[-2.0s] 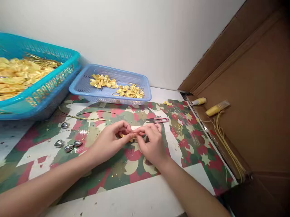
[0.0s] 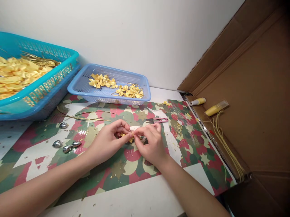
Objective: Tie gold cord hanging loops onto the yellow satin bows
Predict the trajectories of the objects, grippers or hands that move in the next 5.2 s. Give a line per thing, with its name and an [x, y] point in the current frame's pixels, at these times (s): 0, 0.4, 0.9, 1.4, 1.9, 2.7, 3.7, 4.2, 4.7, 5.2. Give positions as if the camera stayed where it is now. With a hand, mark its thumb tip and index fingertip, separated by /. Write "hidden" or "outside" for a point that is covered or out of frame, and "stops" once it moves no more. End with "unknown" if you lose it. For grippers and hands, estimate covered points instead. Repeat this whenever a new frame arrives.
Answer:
left hand: [135, 132]/[129, 132] [135, 133]/[129, 133] [136, 134]/[130, 132] [134, 133]/[128, 131] [133, 133]/[128, 133] [132, 133]/[126, 141] [131, 130]/[125, 138] [131, 129]/[125, 136] [131, 132]/[126, 137] [131, 131]/[132, 130]
right hand: [137, 133]/[134, 135] [137, 133]/[135, 137] [139, 132]/[139, 137] [138, 133]/[136, 140] [140, 132]/[139, 139] [141, 133]/[140, 139] [141, 132]/[141, 137] [140, 134]/[141, 139] [140, 139]/[140, 143] [141, 135]/[140, 139]

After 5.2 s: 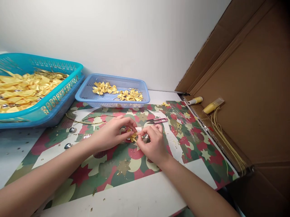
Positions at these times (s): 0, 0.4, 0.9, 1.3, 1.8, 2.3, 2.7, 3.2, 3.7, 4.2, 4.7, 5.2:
short gold cord: [135, 140] [135, 141] [135, 144] [133, 143] [135, 144] [136, 142] [136, 140] [138, 140] [138, 139] [139, 138] stops
left hand: [134, 131]/[135, 131] [131, 140]/[127, 142] [131, 141]/[133, 139] [131, 137]/[130, 140] [132, 139]/[131, 141] [132, 136]/[132, 139] [131, 136]/[129, 138] [134, 137]/[136, 140] [134, 135]/[133, 139] [134, 135]/[135, 138] [133, 133]/[134, 136] [133, 133]/[133, 136]

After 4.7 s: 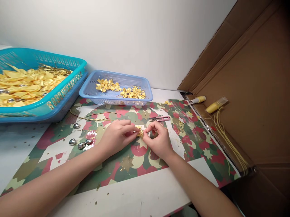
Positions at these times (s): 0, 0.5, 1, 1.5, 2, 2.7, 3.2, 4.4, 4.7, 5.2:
yellow satin bow: [140, 133] [140, 131] [141, 132] [141, 131] [142, 126] stops
short gold cord: [141, 134] [142, 134] [144, 132] [146, 130] [144, 121] [143, 134] [142, 133] [141, 136] stops
right hand: [147, 133]/[149, 134] [147, 134]/[149, 133] [147, 131]/[151, 131] [148, 128]/[151, 128] [149, 127]/[152, 129] [146, 132]/[148, 136] [146, 132]/[145, 136] [147, 131]/[147, 136] [148, 132]/[149, 137] [147, 131]/[147, 135]

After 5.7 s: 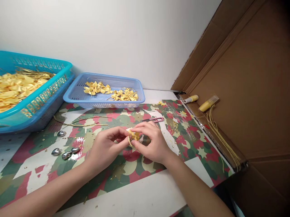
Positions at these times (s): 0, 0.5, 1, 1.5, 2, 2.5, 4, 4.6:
yellow satin bow: [134, 135] [133, 132] [133, 134] [131, 133] [130, 139] [129, 143] [128, 144] [127, 145]
short gold cord: [130, 142] [130, 143] [132, 142] [131, 143] [134, 138] [134, 138] [132, 148] [132, 146]
left hand: [133, 137]/[131, 140] [131, 136]/[129, 139] [129, 136]/[128, 139] [131, 137]/[131, 140] [125, 138]/[130, 137] [131, 136]/[122, 145] [129, 134]/[120, 145] [130, 133]/[122, 145]
right hand: [132, 139]/[130, 134] [136, 140]/[140, 143] [139, 138]/[141, 144] [136, 137]/[132, 137] [136, 138]/[134, 142] [134, 138]/[131, 141] [132, 147]/[131, 144] [131, 145]/[131, 143]

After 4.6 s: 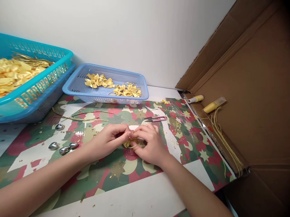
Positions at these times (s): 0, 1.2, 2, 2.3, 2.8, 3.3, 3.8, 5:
yellow satin bow: [128, 143] [134, 137] [133, 139] [133, 139] [135, 138] [134, 136] [137, 139] [132, 142]
short gold cord: [133, 145] [139, 142] [138, 145] [139, 145] [140, 141] [139, 138] [139, 142] [134, 136]
pink thread snips: [155, 119] [148, 133] [146, 135] [146, 135] [153, 129] [157, 123] stops
left hand: [132, 131]/[123, 142] [132, 126]/[130, 137] [134, 126]/[130, 137] [133, 126]/[131, 136] [134, 126]/[132, 136] [132, 127]/[132, 133] [137, 135]/[138, 138] [133, 138]/[134, 139]
right hand: [132, 143]/[132, 141] [144, 138]/[155, 142] [139, 136]/[153, 141] [138, 136]/[149, 142] [146, 129]/[156, 135] [139, 139]/[138, 135] [142, 133]/[137, 136] [137, 135]/[135, 140]

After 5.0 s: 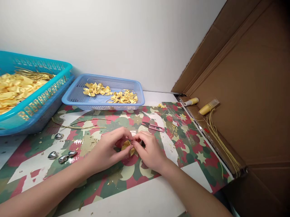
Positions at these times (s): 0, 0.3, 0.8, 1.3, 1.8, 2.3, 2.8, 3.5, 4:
yellow satin bow: [129, 148] [132, 148] [132, 152] [131, 146] [131, 146] [133, 144] [132, 144] [131, 142] [130, 141]
short gold cord: [131, 142] [132, 134] [133, 143] [132, 137] [131, 132] [131, 132] [132, 132] [129, 132] [129, 133]
left hand: [130, 144]/[131, 144] [133, 143]/[131, 145] [133, 146]/[130, 151] [131, 139]/[136, 140] [129, 141]/[131, 144] [131, 139]/[130, 144] [131, 138]/[129, 144] [130, 137]/[129, 143] [130, 136]/[128, 142]
right hand: [134, 141]/[132, 146] [134, 139]/[135, 145] [133, 137]/[136, 144] [133, 138]/[135, 145] [132, 140]/[135, 147] [134, 140]/[133, 141] [132, 140]/[135, 143] [133, 137]/[136, 142] [134, 136]/[134, 138]

